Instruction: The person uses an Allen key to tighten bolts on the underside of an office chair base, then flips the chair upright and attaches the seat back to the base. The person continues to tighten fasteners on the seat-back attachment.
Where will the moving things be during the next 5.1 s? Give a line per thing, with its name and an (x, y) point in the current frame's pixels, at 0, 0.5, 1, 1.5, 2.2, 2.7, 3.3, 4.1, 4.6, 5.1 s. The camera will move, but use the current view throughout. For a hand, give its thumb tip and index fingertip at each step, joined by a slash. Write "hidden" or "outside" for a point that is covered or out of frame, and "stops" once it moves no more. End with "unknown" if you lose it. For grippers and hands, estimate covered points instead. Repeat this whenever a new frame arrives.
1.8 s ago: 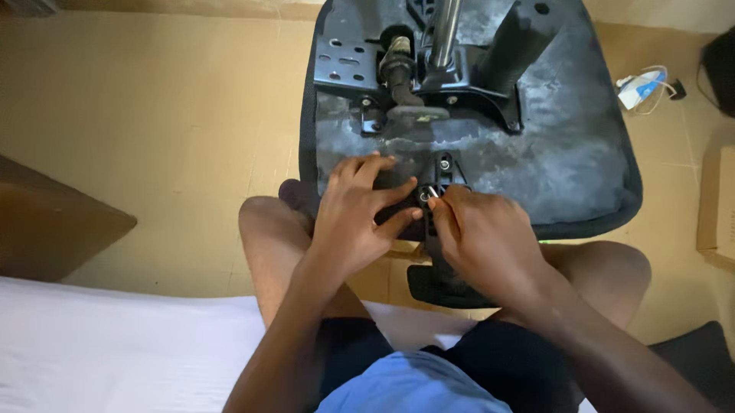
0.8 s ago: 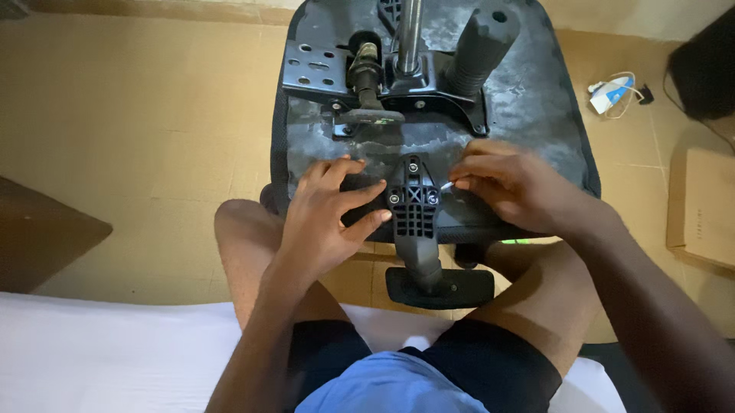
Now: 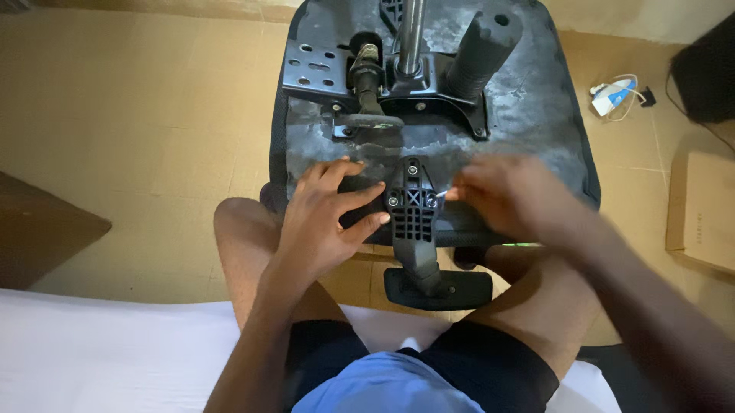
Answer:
small silver Allen key: (443, 193) (439, 197) (445, 186) (445, 175) (433, 199) (451, 174) (437, 191) (438, 188) (438, 198) (436, 196)
right hand: (456, 196)/(456, 187) (440, 205)/(454, 212) (465, 191)/(454, 180) (473, 191)/(432, 182) (436, 206)/(450, 218) (457, 187)/(457, 174) (457, 195)/(433, 184) (459, 195)/(428, 188) (462, 230)/(455, 201) (439, 194)/(451, 206)

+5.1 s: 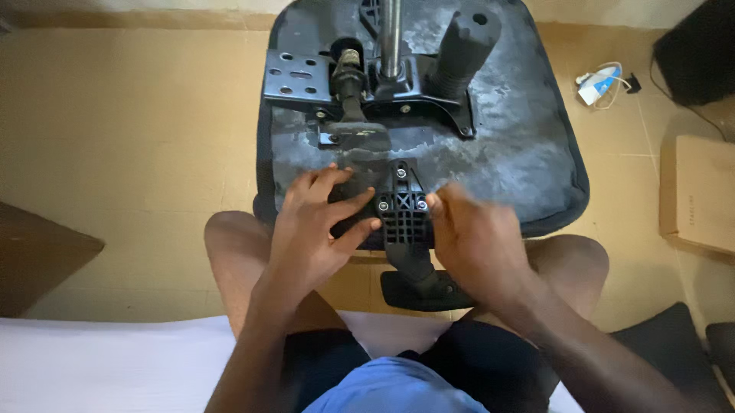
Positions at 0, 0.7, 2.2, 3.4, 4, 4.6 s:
small silver Allen key: (426, 200) (430, 195) (425, 199) (408, 163) stops
left hand: (376, 225)/(370, 194) (377, 224)/(371, 195) (377, 226)/(370, 195) (388, 202)/(382, 166) stops
right hand: (429, 198)/(443, 209) (447, 199)/(424, 189) (446, 199)/(432, 185) (430, 167)/(407, 156) (426, 163)/(406, 156) (440, 164)/(404, 156)

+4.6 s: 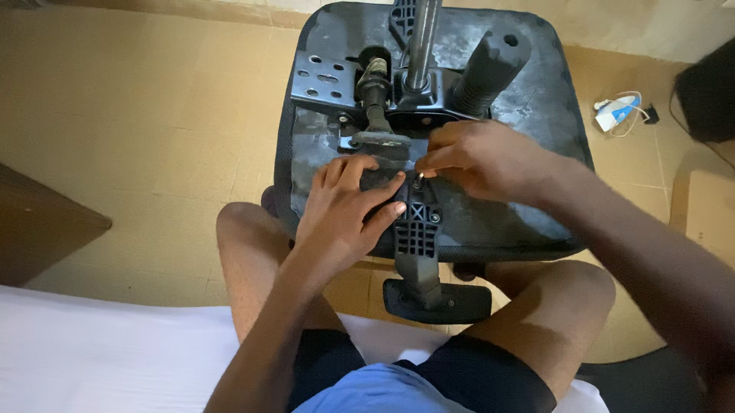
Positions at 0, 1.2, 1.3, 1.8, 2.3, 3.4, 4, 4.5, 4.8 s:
small silver Allen key: (421, 174) (426, 171) (427, 171) (431, 159) (419, 180) (427, 172) (422, 176) stops
right hand: (457, 179)/(422, 168) (448, 176)/(423, 163) (446, 175)/(422, 162) (459, 178)/(422, 173) (445, 193)/(428, 163) (442, 178)/(429, 169) (456, 182)/(422, 169) (418, 191)/(428, 186) (426, 184)/(438, 185)

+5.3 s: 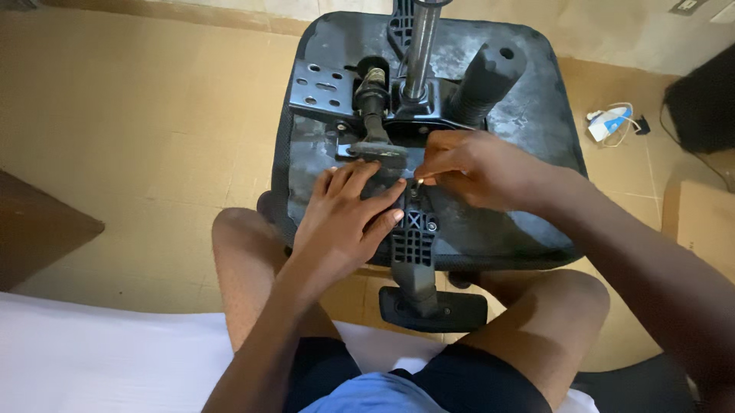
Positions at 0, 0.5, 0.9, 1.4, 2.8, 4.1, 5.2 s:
small silver Allen key: (420, 181) (425, 168) (425, 167) (418, 185) (419, 185) hidden (417, 183)
right hand: (436, 183)/(415, 176) (439, 185)/(412, 185) (444, 182)/(413, 183) (443, 193)/(424, 178) (446, 191)/(414, 180) (412, 191)/(426, 198) (455, 187)/(409, 179)

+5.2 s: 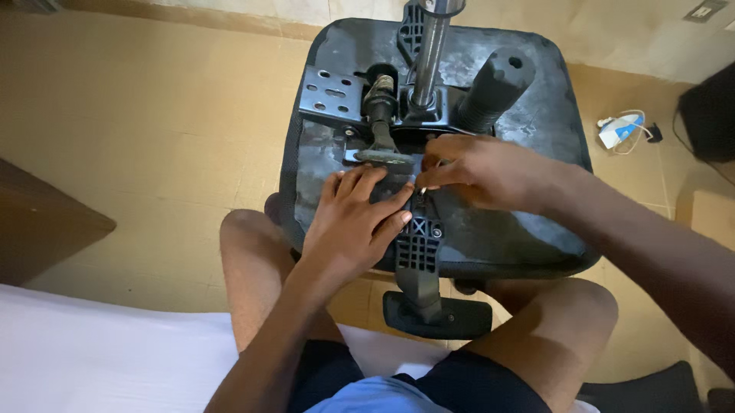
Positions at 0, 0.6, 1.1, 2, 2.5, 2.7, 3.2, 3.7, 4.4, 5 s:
small silver Allen key: (424, 189) (420, 198) (428, 186) (425, 189) (425, 189) (437, 182) (422, 192) (426, 192) hidden hidden
left hand: (405, 219)/(408, 188) (406, 214)/(409, 185) (409, 216)/(406, 189) (408, 214)/(409, 190) (408, 214)/(409, 188) (407, 214)/(408, 189) (407, 216)/(407, 189) (407, 216)/(407, 189) (407, 212)/(410, 185) (383, 210)/(378, 199)
right hand: (462, 194)/(416, 185) (431, 210)/(438, 215) (455, 205)/(439, 182) (460, 195)/(425, 180) (463, 198)/(424, 182) (460, 198)/(425, 182) (458, 198)/(419, 180) (455, 199)/(419, 182) (422, 200)/(430, 202) (512, 286)/(511, 281)

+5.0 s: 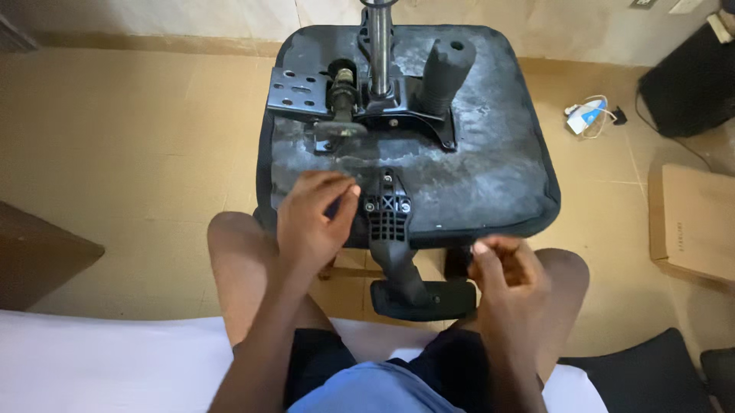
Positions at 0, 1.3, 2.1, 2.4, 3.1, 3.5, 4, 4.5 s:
black office chair seat with base mechanism: (402, 124) (399, 134) (383, 124) (379, 124) (384, 108) stops
left hand: (355, 190)/(350, 180) (295, 101)/(300, 119) (313, 181)/(314, 196) (249, 111)/(249, 121) (284, 163)/(286, 166) (266, 192)/(289, 181) (275, 187)/(289, 174) (277, 181)/(305, 173)
right hand: (481, 249)/(481, 245) (498, 217)/(509, 223) (521, 97)/(526, 96) (524, 144)/(541, 150) (518, 95)/(533, 83) (515, 133)/(514, 140) (505, 162)/(508, 139) (498, 163)/(500, 140)

